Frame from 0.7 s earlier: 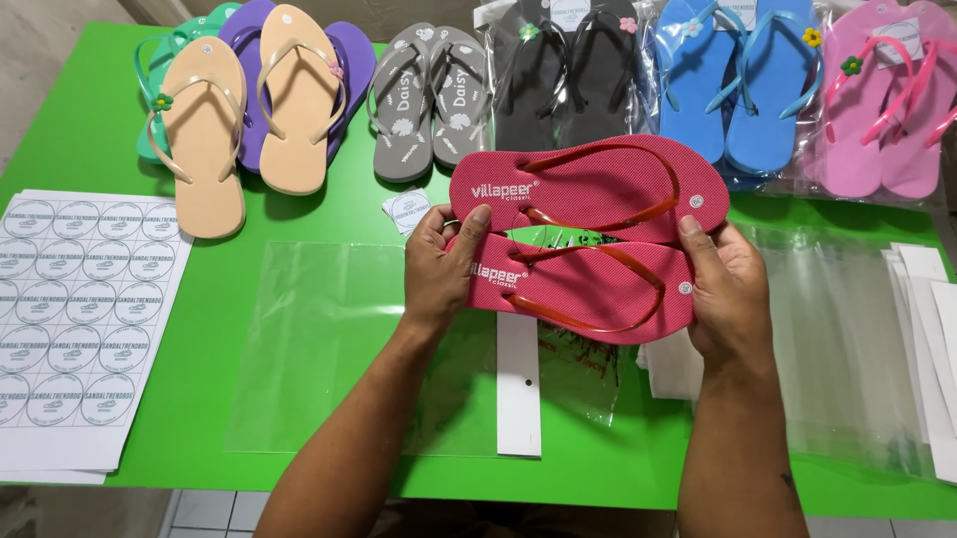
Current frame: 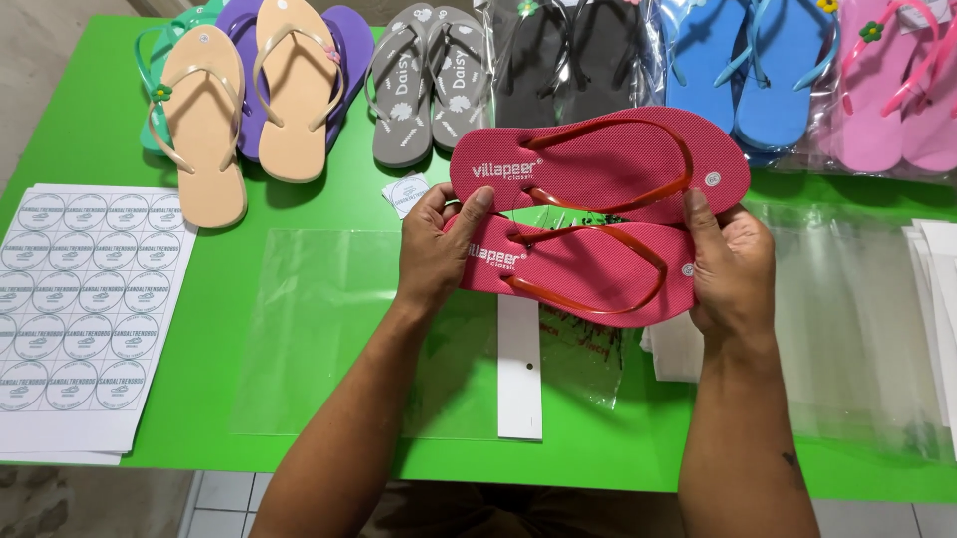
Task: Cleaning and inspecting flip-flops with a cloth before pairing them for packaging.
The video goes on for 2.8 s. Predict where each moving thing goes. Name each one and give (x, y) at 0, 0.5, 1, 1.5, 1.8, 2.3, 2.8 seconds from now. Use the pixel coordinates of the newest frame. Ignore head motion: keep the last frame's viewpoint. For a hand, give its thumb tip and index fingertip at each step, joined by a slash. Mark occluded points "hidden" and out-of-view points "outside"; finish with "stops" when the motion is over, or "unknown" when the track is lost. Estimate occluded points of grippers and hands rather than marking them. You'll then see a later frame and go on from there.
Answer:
pair of red flip-flops: (595, 217) (593, 217) (664, 174) (653, 204) (642, 301) (643, 306) (632, 311)
left hand: (496, 188)/(491, 191) (461, 183)/(454, 186) (548, 335)/(524, 303) (504, 332)/(492, 291) (525, 323)/(492, 288) (490, 319)/(478, 263) (495, 325)/(498, 267)
right hand: (692, 188)/(685, 188) (673, 190)/(669, 193) (763, 180)/(750, 183) (759, 201)/(752, 202) (729, 260)/(720, 284) (726, 268)/(713, 281) (718, 286)/(711, 269)

